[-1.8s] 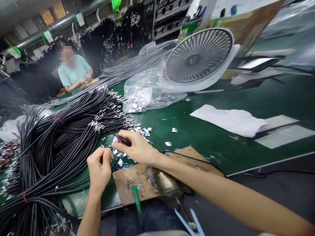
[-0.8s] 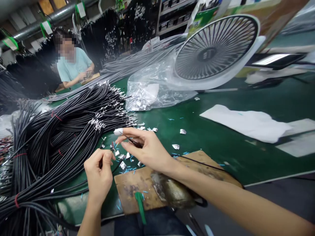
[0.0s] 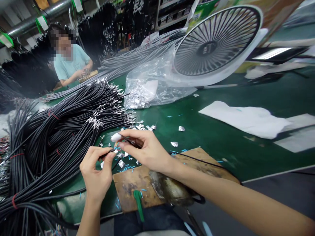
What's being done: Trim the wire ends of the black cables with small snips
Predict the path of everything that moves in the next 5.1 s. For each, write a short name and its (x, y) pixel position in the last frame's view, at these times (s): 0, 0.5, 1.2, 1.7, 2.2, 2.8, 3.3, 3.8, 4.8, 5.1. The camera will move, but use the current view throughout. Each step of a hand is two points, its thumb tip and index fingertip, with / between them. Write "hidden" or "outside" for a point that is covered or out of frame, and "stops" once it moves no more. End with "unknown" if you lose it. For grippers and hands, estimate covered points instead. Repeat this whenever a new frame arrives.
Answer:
small black snips: (132, 142) (134, 143) (133, 145) (131, 142) (128, 143) (127, 143) (121, 139) (127, 143) (129, 151) (130, 150)
left hand: (111, 152)/(113, 151) (105, 152)/(111, 158) (105, 151)/(112, 159) (107, 151)/(112, 162) (105, 148)/(110, 151) (110, 149)/(115, 153) (114, 155)/(114, 163) (115, 160)/(111, 168) (101, 158)/(102, 159) (102, 157)/(105, 158)
right hand: (118, 144)/(111, 142) (116, 144)/(111, 138) (117, 147)/(109, 140) (115, 147)/(108, 142) (115, 143)/(115, 143) (117, 146)/(115, 148) (112, 146)/(116, 154) (112, 145)/(114, 152) (111, 150)/(107, 157) (113, 147)/(109, 153)

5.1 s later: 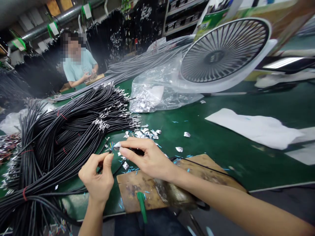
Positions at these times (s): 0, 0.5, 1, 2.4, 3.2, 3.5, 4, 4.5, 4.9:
small black snips: (136, 151) (135, 148) (137, 141) (136, 141) (136, 148) (136, 146) (138, 146) (136, 149) (136, 152)
black cable with exposed wire ends: (107, 154) (108, 155) (112, 159) (112, 153) (113, 156) (113, 158) (113, 158) (114, 159) (110, 157)
left hand: (108, 156)/(112, 158) (109, 153)/(114, 164) (119, 155)/(119, 158) (113, 152)/(117, 154) (115, 155)/(120, 159) (117, 155)/(121, 158) (113, 154)/(115, 170) (115, 154)/(112, 173) (111, 151)/(111, 170)
right hand: (120, 148)/(115, 153) (119, 148)/(120, 153) (118, 150)/(127, 151) (121, 140)/(120, 143) (127, 149)/(124, 152) (126, 149)/(127, 152) (123, 147)/(124, 152) (123, 153)/(122, 155) (125, 153)/(121, 153)

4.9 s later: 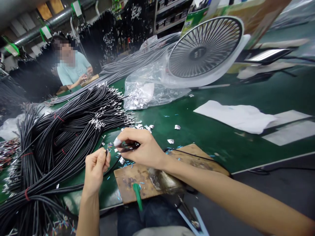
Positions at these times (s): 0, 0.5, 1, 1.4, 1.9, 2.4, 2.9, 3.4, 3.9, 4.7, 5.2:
small black snips: (128, 147) (127, 145) (129, 143) (127, 142) (126, 135) (122, 145) (126, 149) (127, 144) (130, 149) (124, 141) (127, 149)
black cable with exposed wire ends: (106, 153) (109, 152) (109, 152) (113, 163) hidden hidden hidden hidden hidden hidden hidden
black cable with exposed wire ends: hidden hidden hidden hidden (110, 136) (104, 147) (106, 158) (102, 153) (103, 153) (108, 155) (107, 154)
left hand: (105, 148)/(107, 166) (109, 148)/(110, 164) (111, 151)/(112, 142) (118, 163)/(126, 165) (105, 150)/(104, 146) (107, 148)/(108, 147) (114, 157)/(117, 156) (105, 153)/(105, 155) (104, 154)/(104, 159) (108, 154)/(112, 156) (108, 154)/(111, 154)
right hand: (118, 148)/(115, 149) (114, 146)/(113, 152) (117, 146)/(120, 153) (117, 145)/(121, 150) (124, 137)/(118, 137) (114, 147)/(112, 149) (118, 147)/(113, 152) (113, 145)/(108, 140) (114, 147)/(112, 156) (111, 145)/(127, 154) (117, 149)/(127, 158)

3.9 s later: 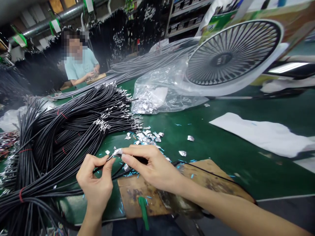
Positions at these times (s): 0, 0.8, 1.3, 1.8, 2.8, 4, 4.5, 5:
small black snips: (140, 159) (134, 149) (138, 158) (142, 138) (139, 159) (137, 161) (133, 163) (133, 164)
black cable with exposed wire ends: (108, 159) (114, 162) (113, 161) (113, 164) (116, 167) (109, 161) (108, 167) (108, 166)
left hand: (109, 159)/(108, 165) (113, 161)/(118, 164) (114, 161)/(117, 161) (116, 163)/(119, 165) (120, 167)/(126, 175) (113, 159)/(117, 164) (113, 161)/(114, 176) (114, 160)/(115, 175)
right hand: (121, 154)/(118, 164) (119, 152)/(136, 164) (126, 156)/(137, 169) (126, 144)/(132, 157) (132, 160)/(140, 171) (129, 153)/(120, 155) (131, 154)/(122, 157) (135, 157)/(122, 159)

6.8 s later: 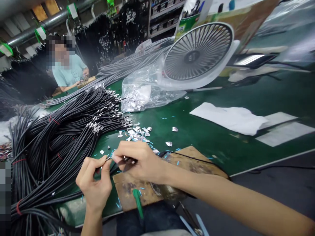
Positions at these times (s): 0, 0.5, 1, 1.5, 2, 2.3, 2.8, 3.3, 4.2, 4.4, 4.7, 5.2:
small black snips: (128, 160) (128, 155) (130, 155) (131, 153) (130, 154) (127, 146) (123, 146) (123, 152) (125, 139) (127, 153) (156, 113) (126, 151)
black cable with exposed wire ends: (105, 162) (100, 162) (100, 164) (102, 160) (102, 161) (107, 163) (107, 162) (106, 164) (106, 160) (103, 163) (100, 166) (103, 163)
left hand: (106, 161)/(109, 163) (101, 160)/(103, 174) (104, 161)/(106, 176) (101, 160)/(105, 168) (98, 159)/(105, 173) (109, 162)/(113, 165) (110, 160)/(115, 163) (109, 160)/(113, 173) (110, 158)/(110, 157) (107, 157)/(112, 167) (105, 158)/(108, 173) (106, 158)/(111, 170)
right hand: (116, 157)/(118, 165) (111, 153)/(105, 158) (112, 153)/(110, 163) (114, 150)/(110, 158) (113, 151)/(109, 158) (111, 153)/(119, 156) (112, 152)/(120, 154) (116, 151)/(120, 156) (112, 151)/(119, 151) (117, 154)/(120, 160) (135, 127)/(131, 134) (119, 148)/(117, 155)

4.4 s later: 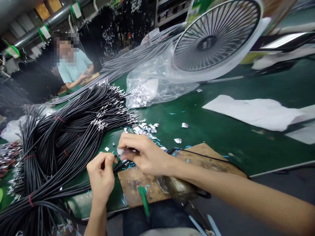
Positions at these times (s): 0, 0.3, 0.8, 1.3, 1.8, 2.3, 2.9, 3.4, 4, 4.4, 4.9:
small black snips: (131, 150) (162, 108) (130, 149) (130, 146) (133, 151) (133, 152) (135, 150) (135, 150) (131, 154) (132, 148) (131, 139)
left hand: (111, 154)/(117, 164) (109, 156)/(112, 170) (110, 155)/(115, 167) (105, 157)/(108, 165) (104, 157)/(108, 165) (105, 157)/(109, 165) (110, 156)/(110, 160) (105, 157)/(110, 166) (106, 155)/(111, 166) (112, 158)/(116, 165) (113, 158)/(116, 165)
right hand: (121, 152)/(123, 157) (139, 124)/(136, 131) (123, 145)/(120, 152) (114, 145)/(109, 145) (115, 150)/(108, 153) (115, 150)/(109, 155) (116, 147)/(111, 153) (117, 147)/(113, 153) (121, 151)/(112, 148) (115, 151)/(120, 153) (114, 151)/(123, 151)

